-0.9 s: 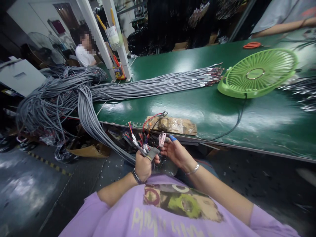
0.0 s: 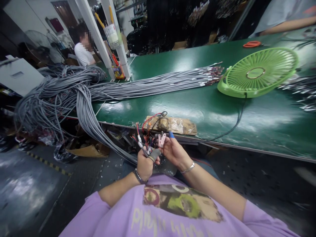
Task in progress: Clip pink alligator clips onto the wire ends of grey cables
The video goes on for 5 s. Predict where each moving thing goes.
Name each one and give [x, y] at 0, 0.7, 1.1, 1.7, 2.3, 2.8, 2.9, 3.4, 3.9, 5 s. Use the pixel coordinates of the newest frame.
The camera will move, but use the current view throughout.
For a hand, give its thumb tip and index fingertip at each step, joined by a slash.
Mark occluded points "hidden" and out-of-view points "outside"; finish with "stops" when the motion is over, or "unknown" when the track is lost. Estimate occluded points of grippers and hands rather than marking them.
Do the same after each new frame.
bundle of grey cables: [145, 151] [146, 150] [146, 151] [142, 155] [150, 165] [152, 171] [145, 169] [149, 165] [153, 166] [145, 162]
left hand: [160, 148]/[155, 153] [161, 146]/[155, 150] [162, 148]/[156, 153] [154, 148]/[156, 154] [168, 170]/[161, 166] [162, 171]/[164, 174] [154, 166]/[160, 168] [164, 164]/[165, 163] [170, 171]/[161, 175] [160, 163]/[155, 167]
right hand: [167, 131]/[159, 137] [162, 132]/[158, 137] [166, 132]/[158, 138] [169, 143]/[167, 148] [163, 166]/[159, 159] [172, 165]/[171, 167] [173, 165]/[173, 167] [160, 164]/[162, 168] [159, 167]/[162, 166] [154, 159]/[158, 161]

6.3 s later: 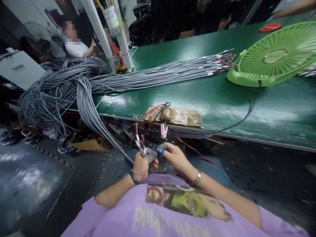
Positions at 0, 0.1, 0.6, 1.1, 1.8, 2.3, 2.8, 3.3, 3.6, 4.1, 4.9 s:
bundle of grey cables: [142, 151] [142, 151] [146, 146] [150, 141] [149, 141] [148, 142] [145, 146] [142, 147] [142, 147] [145, 141] [145, 146]
left hand: [159, 151]/[155, 159] [159, 151]/[153, 158] [159, 149]/[155, 151] [161, 146]/[158, 146] [161, 144]/[158, 144] [163, 147]/[158, 150] [164, 147]/[156, 153] [160, 146]/[155, 153] [159, 145]/[155, 151] [163, 140]/[157, 146] [163, 146]/[158, 152]
right hand: [156, 149]/[160, 152] [159, 146]/[162, 150] [166, 130]/[159, 135] [162, 125]/[160, 131] [162, 123]/[159, 128] [166, 123]/[158, 131] [160, 142]/[160, 144] [157, 143]/[162, 148] [167, 135]/[165, 143] [163, 124]/[159, 130] [167, 131]/[159, 139]

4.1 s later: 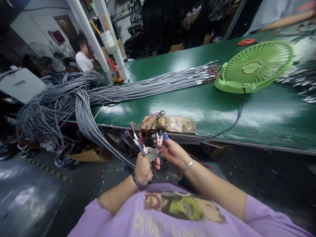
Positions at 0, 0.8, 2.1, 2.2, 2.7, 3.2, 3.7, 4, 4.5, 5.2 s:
left hand: [160, 149]/[155, 155] [161, 155]/[156, 161] [163, 150]/[159, 158] [163, 150]/[158, 157] [163, 150]/[158, 157] [160, 150]/[156, 157] [160, 149]/[156, 156] [161, 149]/[157, 156] [161, 152]/[157, 160] [161, 155]/[157, 163]
right hand: [159, 132]/[156, 138] [164, 140]/[157, 147] [161, 133]/[157, 142] [160, 132]/[156, 139] [162, 131]/[156, 138] [160, 134]/[157, 139] [160, 132]/[156, 137] [160, 132]/[157, 138] [167, 139]/[158, 148] [162, 148]/[166, 152]

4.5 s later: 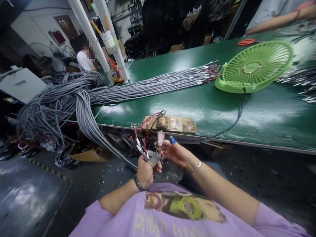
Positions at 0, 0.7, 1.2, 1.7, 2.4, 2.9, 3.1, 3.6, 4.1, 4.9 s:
right hand: [167, 139]/[159, 147] [163, 147]/[166, 151] [162, 142]/[159, 148] [159, 153]/[162, 155] [164, 133]/[160, 143] unknown

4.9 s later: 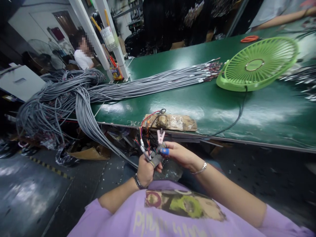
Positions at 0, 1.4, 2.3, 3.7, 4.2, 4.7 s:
bundle of grey cables: [147, 155] [147, 155] [144, 154] [145, 148] [145, 150] [147, 149]
left hand: [164, 155]/[159, 161] [162, 154]/[158, 159] [160, 154]/[157, 161] [162, 146]/[158, 152] [163, 148]/[159, 156] [165, 146]/[160, 154]

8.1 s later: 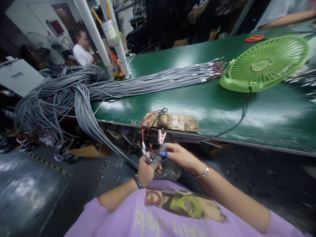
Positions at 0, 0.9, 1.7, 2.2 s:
bundle of grey cables: [147, 157] [146, 158] [140, 154] [144, 149]
left hand: [163, 156]/[159, 162] [161, 157]/[156, 162] [158, 152]/[155, 158] [160, 145]/[158, 152]
right hand: [159, 153]/[162, 155] [156, 156]/[160, 157] [164, 136]/[162, 142] unknown

